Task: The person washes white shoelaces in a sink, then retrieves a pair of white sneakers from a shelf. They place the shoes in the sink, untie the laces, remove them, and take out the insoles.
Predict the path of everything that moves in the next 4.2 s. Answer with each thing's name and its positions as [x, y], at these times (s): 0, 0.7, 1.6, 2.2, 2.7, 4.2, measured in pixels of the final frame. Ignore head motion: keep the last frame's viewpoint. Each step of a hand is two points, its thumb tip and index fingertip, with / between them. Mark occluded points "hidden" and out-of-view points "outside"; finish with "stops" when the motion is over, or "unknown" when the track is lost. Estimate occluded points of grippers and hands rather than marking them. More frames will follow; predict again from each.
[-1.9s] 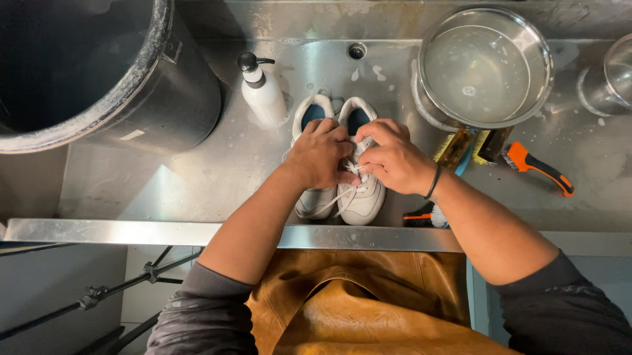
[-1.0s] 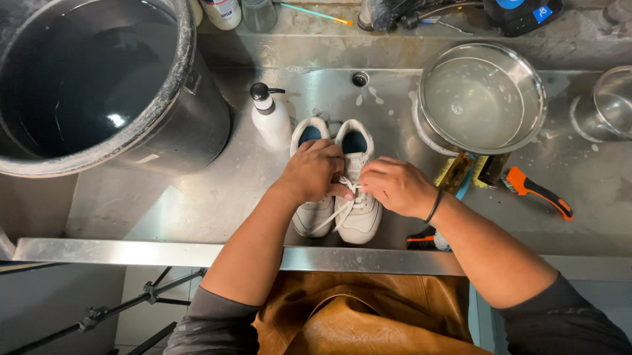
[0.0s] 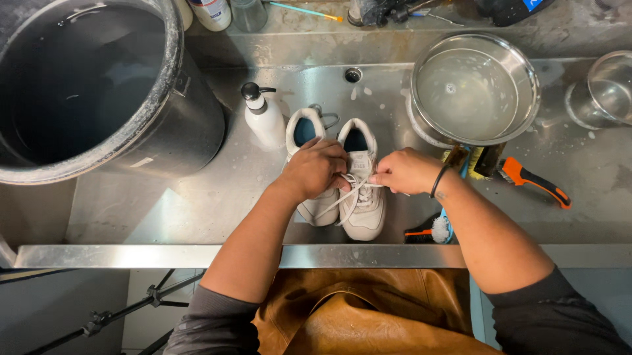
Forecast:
white sneaker: [360, 181] [355, 176] [346, 176] [349, 176] [353, 179] [363, 185]
white shoelace: [359, 185] [360, 179] [369, 178] [379, 176] [353, 189] [357, 202]
left hand: [352, 194]/[345, 178] [346, 191]/[337, 176] [339, 193]/[331, 179] [342, 191]/[333, 178] [348, 186]/[347, 179] [358, 187]/[350, 186]
right hand: [376, 187]/[385, 193] [394, 166]/[387, 149] [417, 184]/[414, 179] [428, 160]/[424, 163] [368, 172]/[352, 163] [363, 205]/[374, 194]

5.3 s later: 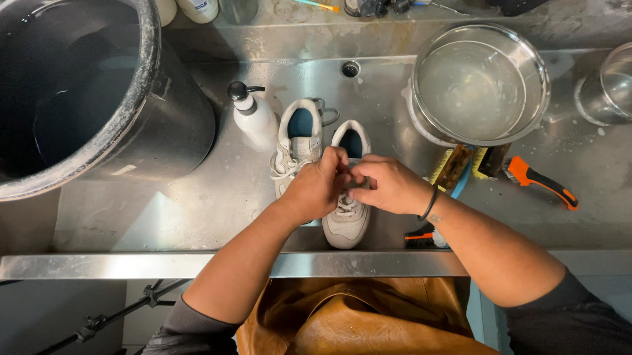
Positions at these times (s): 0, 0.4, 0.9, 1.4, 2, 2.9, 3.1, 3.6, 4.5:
white sneaker: [348, 187] [352, 185] [352, 186] [349, 186] [351, 186] [358, 177] stops
white shoelace: [347, 201] [352, 194] [351, 195] [350, 203] [354, 197] [358, 188] [350, 185] [353, 178] [356, 173]
left hand: [350, 188]/[347, 171] [340, 204]/[343, 182] [349, 193]/[340, 191] [349, 186]/[344, 185] [352, 183]/[350, 186] [349, 177]/[356, 169] [348, 175]/[355, 160] [344, 180]/[359, 147] [337, 178]/[355, 154]
right hand: [355, 198]/[357, 187] [363, 191]/[364, 189] [365, 196]/[367, 194] [363, 200]/[365, 192] [365, 188]/[373, 187] [366, 180]/[370, 175] [347, 198]/[363, 186] [347, 196]/[368, 198] [364, 177]/[358, 164]

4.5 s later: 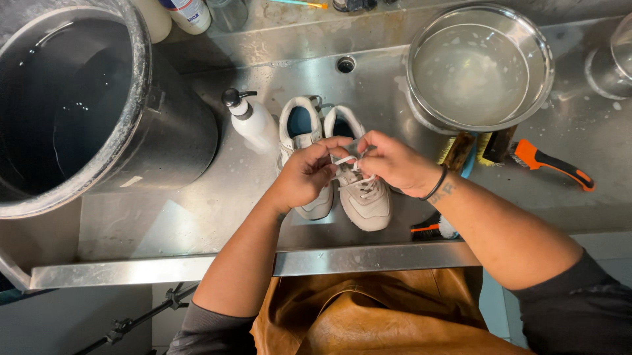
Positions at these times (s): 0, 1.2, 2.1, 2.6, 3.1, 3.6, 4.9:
white shoelace: [354, 168] [365, 171] [348, 180] [348, 184] [360, 188] [351, 159] [354, 182]
left hand: [335, 174]/[350, 149] [324, 171]/[332, 127] [312, 153]/[322, 156] [307, 161]/[295, 171] [348, 206]/[341, 201] [310, 143]/[300, 116] [347, 202]/[342, 194]
right hand: [363, 171]/[356, 159] [385, 160]/[379, 154] [358, 192]/[389, 197] [367, 203]/[392, 208] [368, 187]/[368, 188] [366, 165]/[362, 140] [371, 197]/[374, 184]

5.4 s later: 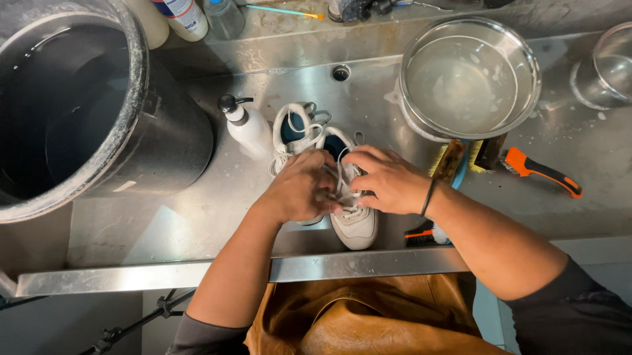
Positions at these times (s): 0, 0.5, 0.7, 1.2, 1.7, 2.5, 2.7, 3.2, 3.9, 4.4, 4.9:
white shoelace: [344, 187] [348, 195] [351, 202] [351, 196] [360, 198] [371, 197] [360, 191] [366, 195] [344, 207] [349, 204] [348, 201]
left hand: [341, 216]/[332, 201] [347, 214]/[330, 197] [345, 213]/[328, 199] [342, 214]/[324, 201] [342, 214]/[325, 203] [343, 216]/[326, 201] [344, 216]/[327, 201] [344, 215]/[325, 202] [335, 221]/[331, 192] [336, 213]/[334, 198] [343, 206]/[344, 200]
right hand: [363, 208]/[357, 194] [358, 206]/[368, 206] [363, 210]/[384, 219] [364, 196]/[368, 197] [383, 200]/[377, 197] [408, 207]/[426, 206] [362, 165]/[385, 180] [385, 195]/[398, 200] [345, 205]/[350, 199] [357, 208]/[359, 207] [351, 223]/[341, 187]

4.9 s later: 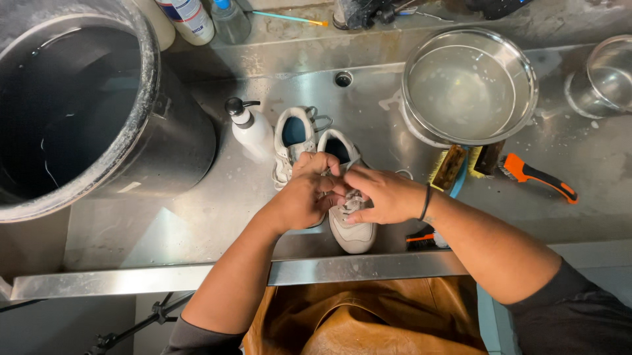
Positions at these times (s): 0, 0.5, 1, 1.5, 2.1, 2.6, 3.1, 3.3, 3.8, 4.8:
white shoelace: [351, 203] [350, 203] [356, 194] [341, 193] [358, 181] [349, 195] [362, 200] [351, 204] [347, 200] [357, 190]
left hand: [345, 208]/[347, 203] [336, 209]/[348, 200] [339, 183]/[345, 176] [336, 200]/[337, 202] [309, 175]/[312, 176] [336, 193]/[328, 190] [349, 215]/[333, 210] [352, 225]/[347, 210] [331, 208]/[326, 217] [352, 204]/[345, 184]
right hand: [353, 225]/[343, 190] [354, 203]/[348, 198] [341, 204]/[342, 201] [331, 229]/[330, 207] [358, 165]/[354, 167] [364, 175]/[353, 175] [368, 197]/[374, 196] [357, 208]/[366, 206] [365, 196]/[378, 200] [370, 201]/[388, 201]

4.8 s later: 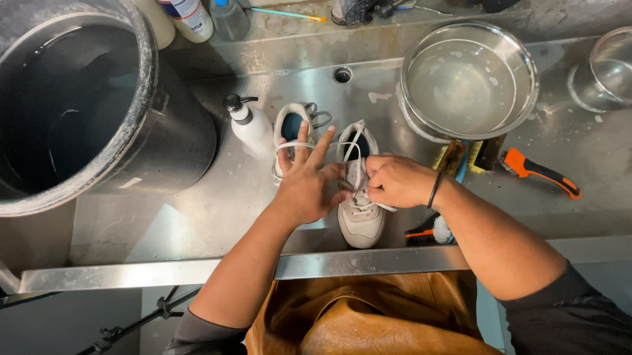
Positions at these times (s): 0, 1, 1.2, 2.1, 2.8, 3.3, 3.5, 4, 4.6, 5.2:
white shoelace: [355, 187] [337, 191] [335, 181] [362, 181] [356, 181] [372, 172] [388, 171] [360, 187] [355, 201] [356, 200]
left hand: [350, 201]/[343, 182] [283, 169]/[284, 155] [290, 170]/[286, 165] [347, 210]/[327, 176] [352, 209]/[335, 174] [352, 209]/[332, 173] [353, 211]/[332, 176] [346, 212]/[339, 189] [358, 222]/[351, 200] [355, 212]/[348, 190]
right hand: [370, 199]/[388, 199] [368, 204]/[375, 199] [369, 187]/[383, 187] [405, 185]/[381, 168] [367, 165]/[361, 157] [389, 134]/[385, 143] [467, 104]/[451, 113] [378, 176]/[372, 178] [360, 211]/[372, 209] [367, 218]/[372, 211]

